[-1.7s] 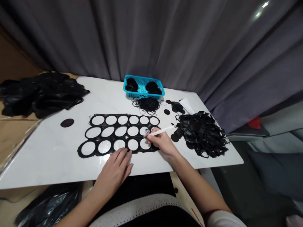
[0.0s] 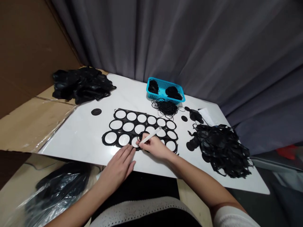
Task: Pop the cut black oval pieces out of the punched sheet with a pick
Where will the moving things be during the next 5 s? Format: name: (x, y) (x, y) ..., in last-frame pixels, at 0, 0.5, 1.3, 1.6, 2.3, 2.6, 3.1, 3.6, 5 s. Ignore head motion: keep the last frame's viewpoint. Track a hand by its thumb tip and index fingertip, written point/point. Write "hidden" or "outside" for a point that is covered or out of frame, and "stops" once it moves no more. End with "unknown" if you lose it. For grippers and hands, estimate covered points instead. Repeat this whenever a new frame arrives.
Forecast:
white pick tool: (150, 136) (147, 145) (138, 128) (133, 139) (129, 161) (148, 118) (136, 140) (136, 144) (121, 136)
bunch of black rubber rings: (143, 136) (142, 136) (129, 132) (126, 137) (125, 140) (138, 117) (127, 135) (126, 136) (114, 133)
left hand: (135, 161)/(137, 150) (133, 161)/(138, 151) (121, 160)/(124, 149) (119, 161)/(123, 150) (119, 158)/(123, 151) (119, 159)/(122, 151) (119, 160)/(123, 151) (118, 159)/(123, 152) (105, 159)/(109, 149)
right hand: (138, 144)/(144, 145) (137, 149)/(139, 152) (126, 137)/(132, 136) (123, 146)/(128, 147) (126, 152)/(124, 152) (135, 122)/(140, 124) (125, 147)/(130, 148) (125, 149)/(129, 151) (109, 145)/(114, 145)

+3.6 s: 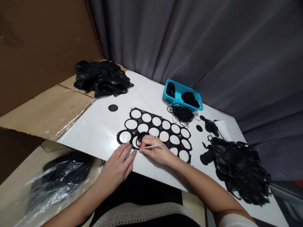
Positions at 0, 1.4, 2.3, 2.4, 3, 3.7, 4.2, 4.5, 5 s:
white pick tool: (151, 147) (138, 136) (140, 132) (140, 131) (136, 140) (136, 143) (135, 154) (135, 152) (142, 138)
bunch of black rubber rings: (143, 136) (131, 132) (130, 128) (130, 129) (128, 133) (128, 134) (129, 134) (129, 134) (132, 129)
left hand: (131, 159)/(137, 152) (119, 157)/(123, 147) (118, 155)/(122, 147) (118, 156)/(123, 147) (117, 157)/(122, 148) (116, 157)/(123, 148) (117, 156)/(125, 146) (116, 158)/(123, 149) (117, 158)/(123, 149)
right hand: (140, 150)/(144, 153) (125, 143)/(130, 145) (130, 135)/(132, 139) (130, 135)/(135, 138) (126, 144)/(129, 147) (126, 144)/(129, 147) (127, 145)/(129, 150) (128, 146)/(130, 150) (136, 131)/(137, 136)

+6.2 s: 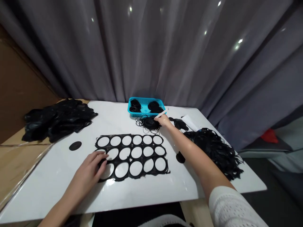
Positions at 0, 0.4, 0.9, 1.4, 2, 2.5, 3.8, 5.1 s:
white pick tool: (160, 115) (182, 143) (180, 170) (179, 140) (169, 140) (166, 143) (173, 131) (169, 137)
small bunch of thin black rubber rings: hidden hidden hidden hidden hidden hidden (165, 132) (154, 146)
left hand: (107, 162)/(109, 157) (107, 164)/(108, 150) (152, 174)/(154, 178) (156, 157)/(159, 150) (156, 160)/(160, 150) (156, 160)/(159, 150) (156, 161)/(159, 153) (151, 137)/(150, 141)
right hand: (154, 119)/(158, 119) (167, 147)/(172, 150) (170, 168)/(170, 172) (167, 144)/(168, 146) (160, 143)/(162, 145) (159, 143)/(159, 145) (171, 130)/(169, 131) (161, 143)/(164, 144)

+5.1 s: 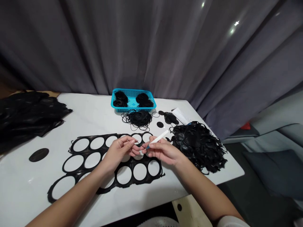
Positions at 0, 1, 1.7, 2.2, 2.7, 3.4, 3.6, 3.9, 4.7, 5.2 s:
white pick tool: (159, 138) (152, 136) (159, 147) (153, 119) (153, 123) (145, 139) (142, 150) (168, 121) (163, 152) (164, 141)
small bunch of thin black rubber rings: (141, 149) (139, 148) (141, 160) (147, 136) hidden hidden hidden (161, 123) (158, 132) (157, 138)
left hand: (138, 140)/(137, 143) (131, 152)/(134, 141) (139, 157)/(144, 152) (127, 152)/(130, 147) (130, 161)/(131, 147) (134, 160)/(136, 147) (133, 161)/(136, 148) (133, 160)/(135, 148) (146, 173)/(150, 158) (145, 172)/(149, 158)
right hand: (149, 146)/(153, 146) (139, 142)/(145, 143) (146, 161)/(150, 159) (139, 126)/(146, 126) (144, 127)/(145, 130) (138, 144)/(139, 147) (142, 142)/(138, 142) (161, 122)/(160, 124) (152, 155)/(151, 156) (163, 140)/(160, 140)

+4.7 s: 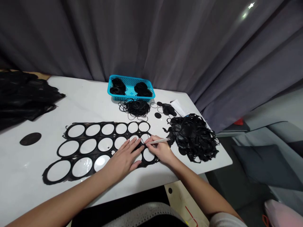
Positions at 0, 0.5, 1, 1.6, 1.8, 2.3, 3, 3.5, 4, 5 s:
white pick tool: (159, 141) (160, 132) (166, 153) (177, 147) (179, 142) (176, 144) (164, 158) (162, 158) (182, 136) (149, 162)
small bunch of thin black rubber rings: (155, 122) (153, 128) (152, 150) (158, 147) (160, 148) (158, 146) (154, 152) (153, 152) (167, 135) (139, 158)
left hand: (141, 160)/(145, 147) (140, 159)/(144, 147) (141, 176)/(147, 163) (139, 175)/(146, 164) (139, 174)/(147, 164) (140, 175)/(147, 165) (140, 175)/(148, 164) (139, 174)/(148, 164) (139, 175)/(147, 165) (127, 184)/(134, 169)
right hand: (148, 144)/(146, 145) (159, 130)/(156, 130) (154, 154)/(155, 157) (163, 148)/(164, 151) (163, 146)/(168, 147) (160, 147)/(164, 148) (151, 161)/(153, 164) (150, 161)/(152, 164) (171, 134)/(172, 138) (137, 167)/(139, 172)

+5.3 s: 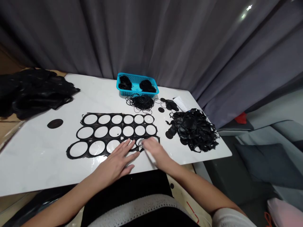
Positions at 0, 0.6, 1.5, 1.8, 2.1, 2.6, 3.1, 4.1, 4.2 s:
white pick tool: (150, 156) (155, 121) (150, 130) (146, 138) (155, 115) (155, 112) (153, 121) (139, 117) (139, 118)
small bunch of thin black rubber rings: (142, 143) (148, 131) (142, 130) (140, 130) (150, 115) (142, 121) (139, 129) (134, 116) (134, 117)
left hand: (133, 163)/(140, 153) (137, 149)/(140, 138) (136, 150)/(139, 138) (136, 151)/(140, 138) (135, 151)/(139, 139) (137, 125)/(138, 117) (138, 128)/(139, 121) (123, 136)/(127, 127) (123, 138)/(127, 127)
right hand: (146, 146)/(144, 147) (150, 130)/(151, 131) (141, 134)/(141, 135) (140, 139)/(139, 140) (153, 117)/(151, 118) (145, 117)/(149, 119) (141, 127)/(147, 128) (129, 122)/(131, 123) (129, 122)/(131, 124)

